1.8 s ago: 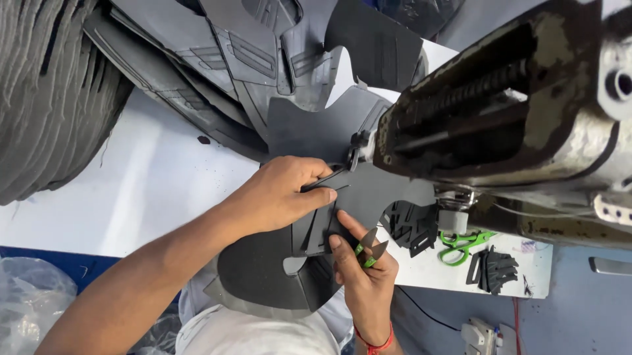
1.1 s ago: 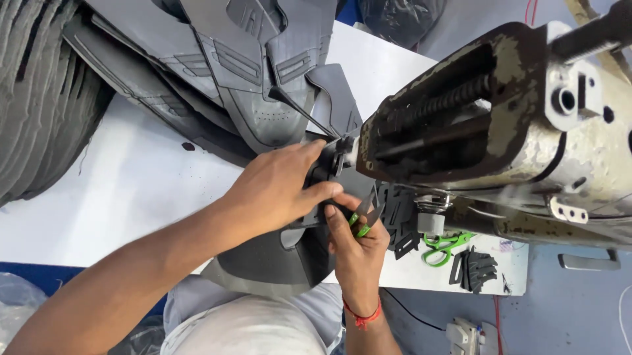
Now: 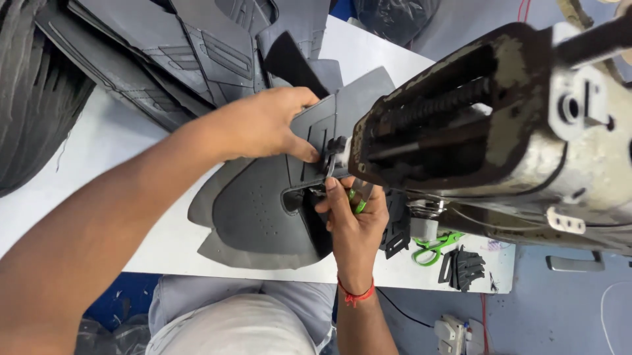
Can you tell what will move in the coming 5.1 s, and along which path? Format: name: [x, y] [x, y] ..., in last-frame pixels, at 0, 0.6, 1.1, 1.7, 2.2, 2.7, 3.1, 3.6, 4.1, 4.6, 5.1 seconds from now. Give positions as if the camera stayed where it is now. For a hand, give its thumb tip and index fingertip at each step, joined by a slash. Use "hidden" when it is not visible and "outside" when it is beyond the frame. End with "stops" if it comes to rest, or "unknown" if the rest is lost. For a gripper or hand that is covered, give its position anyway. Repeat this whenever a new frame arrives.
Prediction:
green-handled thread snips: [359, 197] [325, 322] [308, 285] [283, 253] [249, 193] [269, 237] [281, 264] [300, 308] [361, 234] [365, 216] [367, 196]
dark grey shoe upper: [288, 187] [318, 186] [319, 186] [317, 194] [317, 194] [317, 194] [317, 194] [317, 194] [311, 204] [315, 181] [312, 155]
dark grey shoe upper: [296, 71] [296, 71] [222, 108] [192, 102] [145, 100] [149, 78] [203, 35] [259, 7] stops
pile of stitched grey shoe uppers: [173, 64] [173, 64] [173, 64] [173, 64] [173, 64] [173, 64] [220, 55] [247, 55] stops
left hand: [314, 163]/[319, 118] [303, 164]/[287, 121] [270, 145]/[247, 97] [251, 138]/[236, 111] [203, 156]/[189, 120] [168, 151]/[118, 110] [210, 92]/[217, 83] [242, 44]/[236, 17] [313, 221]/[296, 167] [318, 199]/[301, 146] [312, 168]/[305, 113]
right hand: [336, 183]/[343, 185] [299, 311]/[302, 307] [301, 284]/[290, 276] [283, 260]/[281, 252] [248, 202]/[249, 215] [252, 216]/[248, 222] [266, 264]/[267, 268] [282, 292]/[283, 275] [337, 227]/[356, 194] [339, 210]/[355, 182] [347, 179]/[346, 180]

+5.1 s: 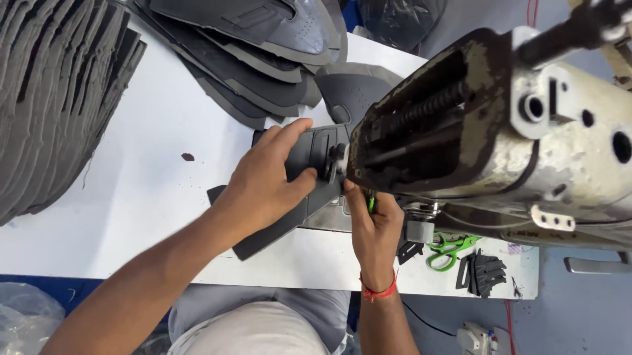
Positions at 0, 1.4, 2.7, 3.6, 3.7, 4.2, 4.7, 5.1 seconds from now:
green-handled thread snips: [371, 202] [382, 212] hidden [397, 227] [386, 235] [361, 253] [378, 213] [385, 198]
dark grey shoe upper: [316, 163] [310, 223] [284, 181] [332, 200] [326, 204] [316, 192] [309, 174] [314, 148]
left hand: [315, 175]/[308, 122] [309, 205]/[308, 165] [347, 135]/[370, 117] [324, 199]/[320, 188] [323, 193]/[319, 188] [310, 218]/[309, 165] [311, 191]/[314, 136] [316, 160]/[324, 111]
right hand: [351, 185]/[350, 186] [357, 205]/[363, 184] [414, 185]/[415, 172] [373, 223]/[379, 203] [361, 232]/[368, 210] [336, 240]/[346, 215] [354, 203]/[363, 185] [362, 183]/[364, 187]

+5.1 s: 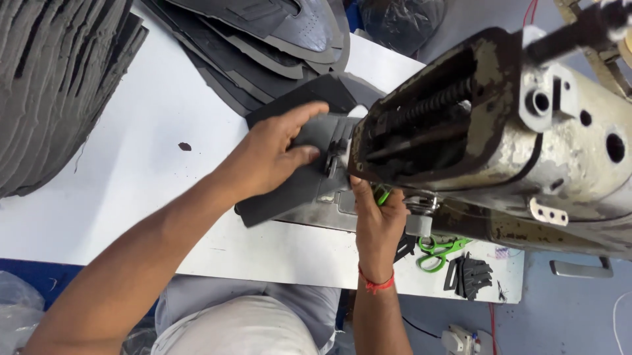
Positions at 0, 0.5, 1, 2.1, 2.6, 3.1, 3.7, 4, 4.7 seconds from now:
green-handled thread snips: [382, 194] hidden hidden [313, 304] [327, 288] [341, 301] [343, 292] [340, 297] [393, 297]
dark grey shoe upper: [314, 143] [325, 127] [331, 126] [316, 132] stops
small black slotted trim piece: hidden hidden hidden [271, 310] [277, 305] [303, 307] [307, 286] [307, 291] [364, 273]
left hand: [317, 153]/[326, 106] [329, 141]/[334, 94] [336, 149]/[338, 91] [244, 324]/[254, 313] [239, 335]/[241, 328] [231, 235]/[236, 245] outside outside unknown
right hand: [360, 179]/[362, 183] [399, 193]/[400, 185] [404, 183]/[402, 166] [291, 301]/[296, 285] [299, 296]/[299, 284] [316, 303]/[324, 286] [317, 294]/[320, 291] [316, 296]/[315, 291] [371, 285]/[376, 272]

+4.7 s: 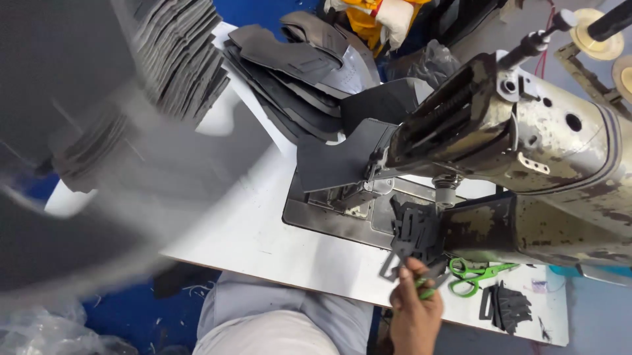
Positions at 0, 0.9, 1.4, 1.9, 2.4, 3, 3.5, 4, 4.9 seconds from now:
green-handled thread snips: [427, 286] [429, 299] [389, 279] [406, 281] [382, 281] [379, 267] [383, 241] [390, 214] [393, 201]
dark grey shoe upper: hidden [338, 275] [336, 280] [334, 282] [333, 281] [333, 268] [329, 248] [332, 233] [336, 216]
small black slotted trim piece: [397, 264] [401, 268] [351, 255] [349, 252] [345, 252] [346, 240] [349, 212] [350, 194] [359, 178]
right hand: [405, 274]/[408, 264] [404, 289]/[414, 274] [362, 273]/[372, 257] [394, 271]/[390, 257] [361, 274]/[358, 258] [354, 264]/[357, 244] [355, 235]/[359, 219] [362, 210]/[364, 197] [368, 195]/[383, 185]

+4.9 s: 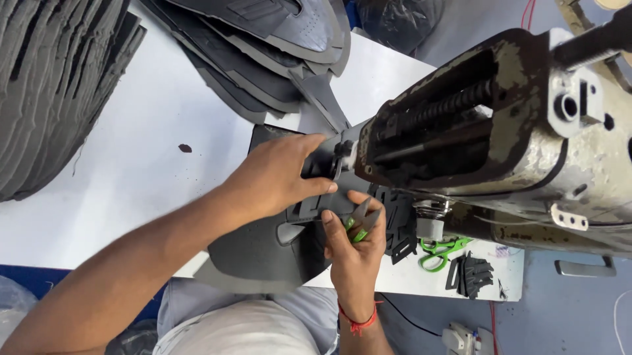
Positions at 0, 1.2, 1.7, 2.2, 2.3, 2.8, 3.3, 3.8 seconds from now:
green-handled thread snips: [360, 222] [320, 332] [326, 293] [327, 290] [327, 288] [299, 256] [241, 176] [243, 239]
dark grey shoe upper: [321, 101] [321, 101] [321, 101] [286, 48] [294, 51] [252, 45] [198, 75] [198, 62]
dark grey shoe upper: [294, 219] [327, 177] stops
small black slotted trim piece: [316, 195] [319, 144] [308, 143] [306, 167] stops
left hand: [332, 187]/[317, 158] [322, 166]/[288, 142] [275, 160]/[271, 150] [288, 89]/[287, 47] [294, 84]/[306, 56] [242, 127]/[251, 100] [226, 182]/[202, 148] [174, 104]/[100, 39]
right hand: [328, 214]/[349, 197] [298, 315]/[307, 311] [304, 288]/[304, 279] [310, 278]/[302, 278] [309, 277]/[301, 275] [295, 260]/[286, 255] [250, 189]/[238, 190] [218, 251]/[227, 230]

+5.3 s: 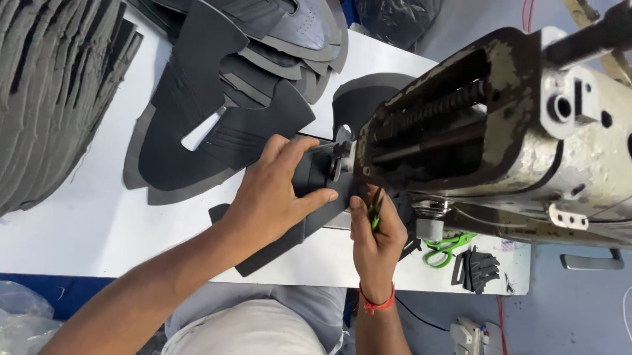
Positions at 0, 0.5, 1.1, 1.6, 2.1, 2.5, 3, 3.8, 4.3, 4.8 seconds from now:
green-handled thread snips: [375, 210] [374, 200] [360, 240] [371, 225] [374, 205] [381, 200] [410, 219] [342, 249] [379, 217] [382, 194]
dark grey shoe upper: [321, 177] [306, 165] [313, 189] [310, 203] [315, 184] [298, 165] [328, 153] [315, 178] [311, 174] [314, 151]
small black slotted trim piece: [321, 176] [322, 151] [324, 192] [330, 195] [335, 172] hidden hidden [328, 200] [329, 196] [334, 153]
left hand: [333, 197]/[314, 143] [314, 145]/[303, 127] [310, 194]/[298, 133] [306, 208]/[303, 156] [315, 179]/[311, 128] [322, 143]/[334, 95] [327, 154]/[330, 129] [308, 189]/[305, 159] [312, 198]/[311, 148] [316, 161]/[321, 115]
right hand: [355, 199]/[363, 181] [358, 189]/[361, 195] [338, 232]/[354, 198] [350, 217]/[361, 193] [353, 194]/[360, 186] [365, 187]/[372, 180] [388, 204]/[392, 194] [318, 239]/[330, 211] [353, 209]/[366, 186] [361, 177]/[358, 177]

